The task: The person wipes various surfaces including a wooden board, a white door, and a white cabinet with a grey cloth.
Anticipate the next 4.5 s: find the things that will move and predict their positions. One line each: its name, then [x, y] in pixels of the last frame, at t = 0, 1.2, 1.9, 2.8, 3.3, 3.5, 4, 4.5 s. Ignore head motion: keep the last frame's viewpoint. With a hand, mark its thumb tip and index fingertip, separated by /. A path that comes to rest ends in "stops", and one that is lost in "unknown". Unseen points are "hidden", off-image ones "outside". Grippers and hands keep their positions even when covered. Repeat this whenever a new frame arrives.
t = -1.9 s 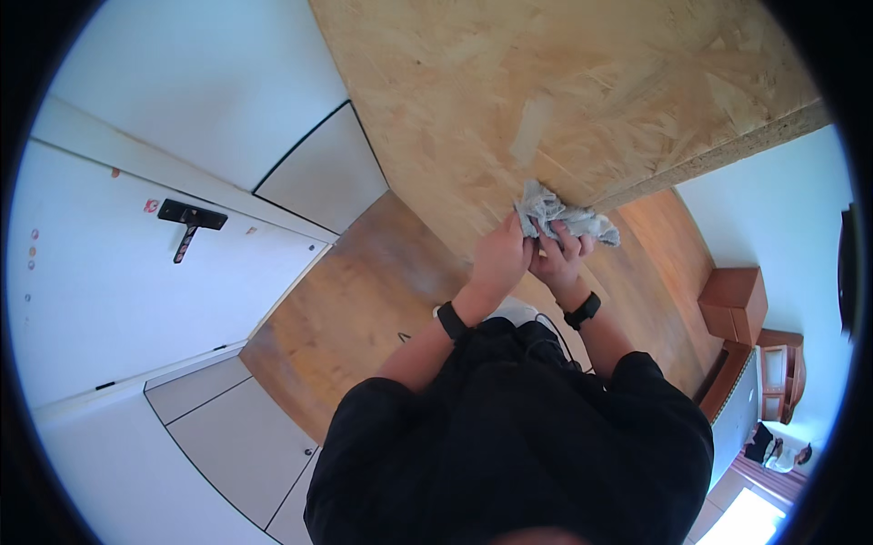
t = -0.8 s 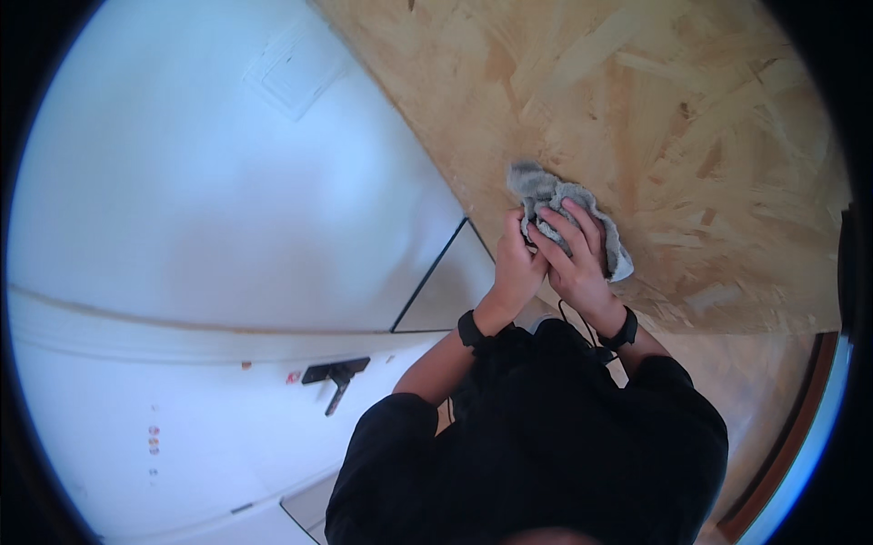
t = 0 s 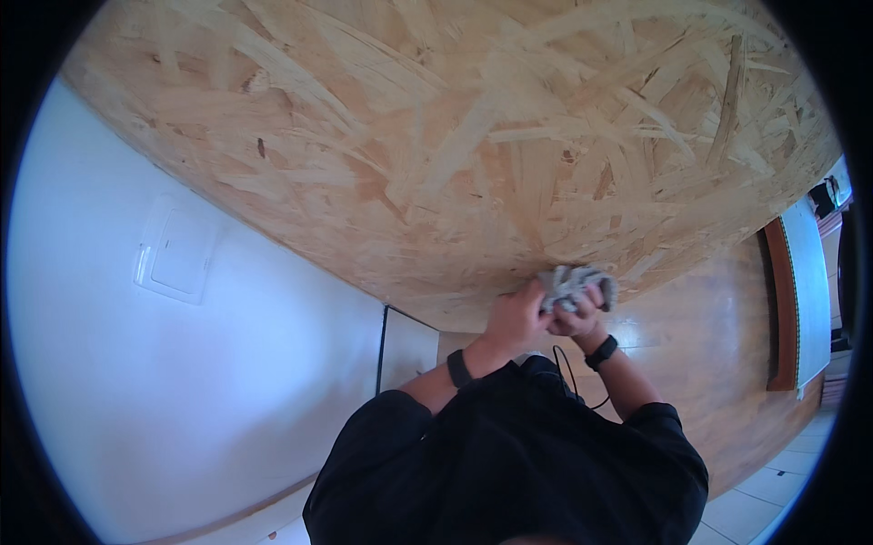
grey cloth: [573, 287] [662, 266] [568, 309] [405, 258] [638, 252] [700, 256] [570, 268] [334, 249]
left hand: [551, 312]/[546, 286] [638, 288]/[641, 276] [534, 312]/[530, 303] [381, 280]/[350, 267] [594, 286]/[582, 258] [642, 275]/[632, 251] [546, 294]/[532, 258] [321, 284]/[300, 268]
right hand: [542, 313]/[550, 308] [620, 277]/[650, 283] [529, 315]/[545, 300] [367, 313]/[339, 291] [593, 281]/[639, 258] [654, 254]/[713, 258] [558, 285]/[565, 262] [327, 280]/[314, 263]

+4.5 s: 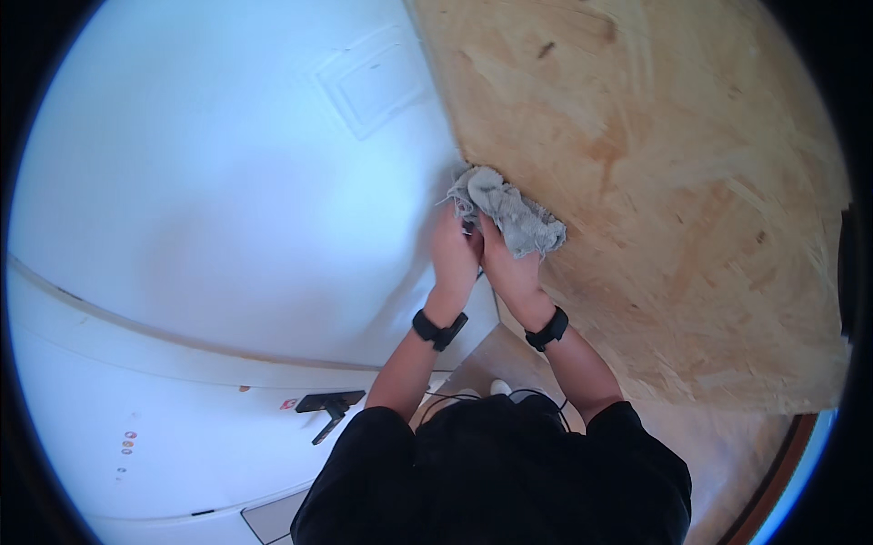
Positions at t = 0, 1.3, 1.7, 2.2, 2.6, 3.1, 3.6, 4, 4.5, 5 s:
grey cloth: [507, 211] [340, 422] [355, 413] [352, 408] [323, 439] [268, 394] [282, 418] [245, 376] [313, 355] [333, 361]
left hand: [473, 229]/[467, 204] [349, 444]/[334, 438] [367, 447]/[345, 435] [360, 443]/[344, 435] [334, 460]/[317, 452] [276, 433]/[245, 429] [294, 439]/[268, 431] [259, 411]/[224, 399] [327, 387]/[301, 364] [350, 388]/[321, 369]
right hand: [485, 230]/[484, 209] [368, 440]/[349, 426] [375, 436]/[356, 426] [372, 428]/[354, 420] [339, 451]/[322, 446] [293, 421]/[278, 393] [289, 436]/[268, 419] [259, 406]/[243, 377] [313, 378]/[304, 350] [342, 382]/[330, 359]

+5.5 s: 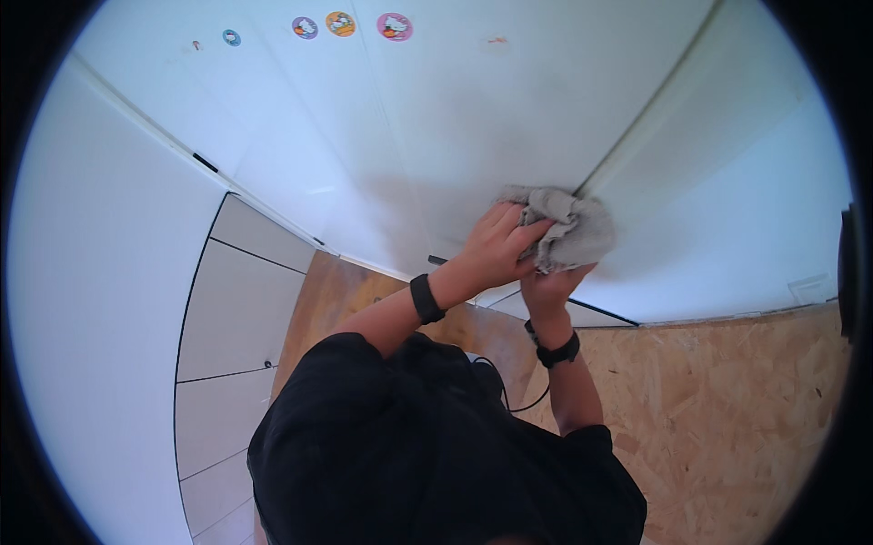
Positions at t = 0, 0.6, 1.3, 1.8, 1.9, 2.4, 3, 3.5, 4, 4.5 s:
grey cloth: [565, 226] [438, 212] [227, 132] [273, 201] [281, 201] [337, 198] [372, 191] [477, 281] [441, 259] [480, 274]
left hand: [535, 251]/[552, 221] [415, 232]/[415, 210] [224, 152]/[209, 138] [273, 201]/[259, 189] [279, 204]/[265, 195] [316, 204]/[318, 188] [368, 197]/[349, 180] [455, 300]/[461, 279] [425, 279]/[431, 262] [460, 293]/[467, 275]
right hand: [533, 243]/[573, 218] [409, 236]/[419, 206] [231, 175]/[225, 156] [277, 221]/[274, 207] [278, 219]/[278, 202] [330, 216]/[332, 189] [379, 228]/[374, 206] [467, 322]/[481, 293] [446, 278]/[448, 264] [485, 296]/[484, 280]

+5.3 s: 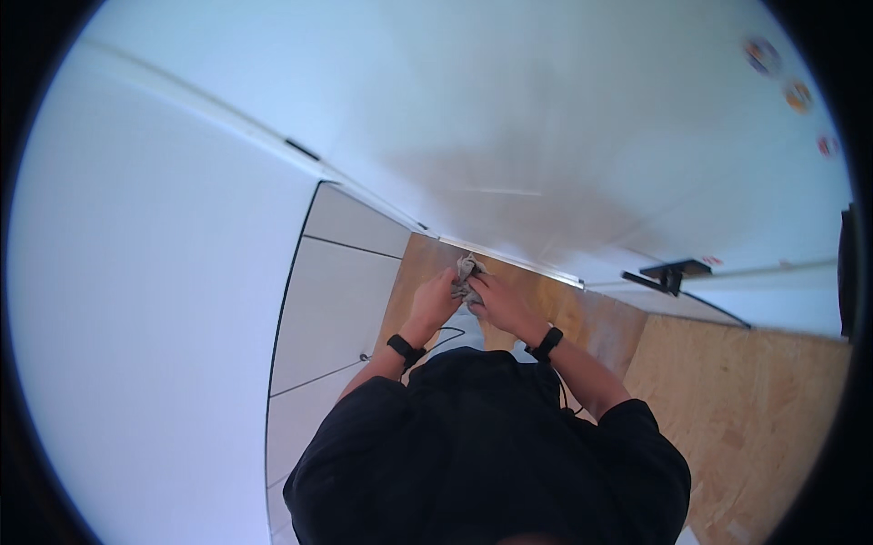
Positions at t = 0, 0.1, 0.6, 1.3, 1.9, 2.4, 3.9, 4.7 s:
grey cloth: [468, 277] [448, 272] [331, 248] [231, 274] [235, 190] [226, 254] [310, 336] [298, 394]
left hand: [461, 296]/[457, 280] [444, 287]/[437, 271] [335, 264]/[323, 246] [244, 290]/[222, 288] [232, 212]/[210, 204] [235, 269]/[211, 268] [310, 345]/[309, 342] [294, 397]/[291, 393]
right hand: [476, 305]/[471, 280] [460, 299]/[453, 271] [349, 266]/[336, 243] [251, 287]/[231, 281] [256, 224]/[243, 208] [249, 277]/[229, 264] [323, 344]/[313, 335] [302, 393]/[300, 387]

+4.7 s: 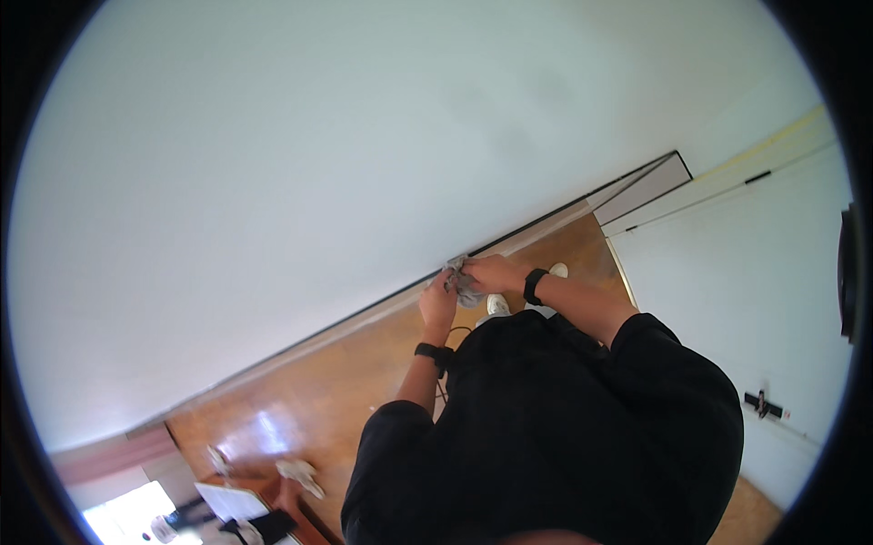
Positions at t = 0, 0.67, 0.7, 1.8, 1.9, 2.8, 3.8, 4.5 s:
grey cloth: [462, 281] [518, 254] [520, 251] [796, 281] [779, 271] [744, 150] [797, 279] [758, 378]
left hand: [455, 281]/[450, 272] [510, 243]/[506, 238] [512, 241]/[508, 237] [775, 280]/[785, 278] [761, 270]/[769, 268] [736, 165]/[740, 154] [788, 292]/[796, 281] [740, 389]/[755, 378]
right hand: [473, 284]/[469, 275] [520, 248]/[521, 245] [523, 247]/[523, 243] [777, 278]/[793, 281] [760, 266]/[776, 269] [734, 172]/[747, 158] [782, 295]/[795, 288] [745, 390]/[756, 390]

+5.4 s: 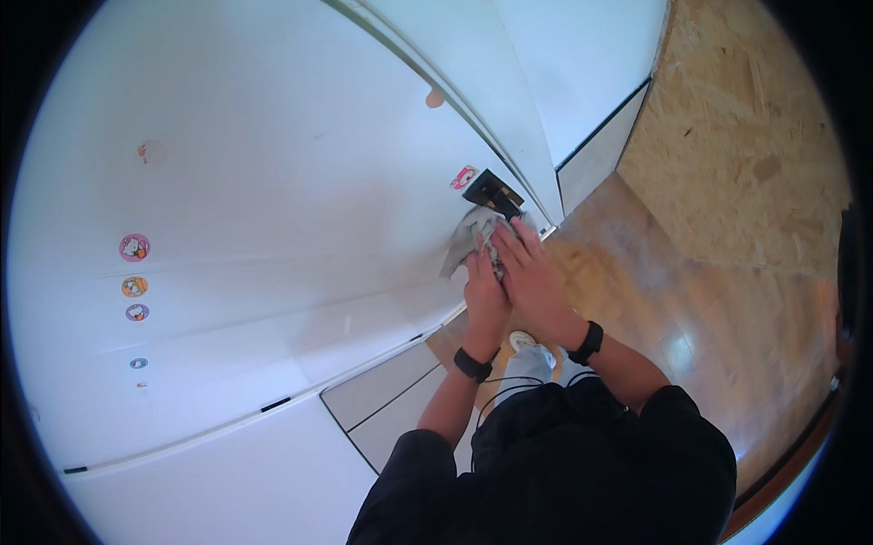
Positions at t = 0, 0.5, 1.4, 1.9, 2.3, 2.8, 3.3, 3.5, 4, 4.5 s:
grey cloth: [479, 236] [518, 198] [477, 275] [552, 179] [363, 275] [262, 336] [390, 259] [406, 255] [719, 125] hidden
left hand: [505, 268]/[483, 237] [554, 218]/[537, 184] [505, 290]/[494, 268] [582, 232]/[582, 212] [399, 299]/[375, 289] [306, 348]/[269, 355] [415, 285]/[391, 269] [429, 278]/[408, 265] [708, 177]/[714, 142] unknown
right hand: [509, 269]/[499, 237] [557, 215]/[548, 189] [501, 281]/[484, 262] [594, 231]/[599, 190] [393, 269]/[367, 263] [279, 337]/[254, 351] [407, 260]/[382, 251] [428, 267]/[400, 257] [723, 158]/[732, 125] unknown

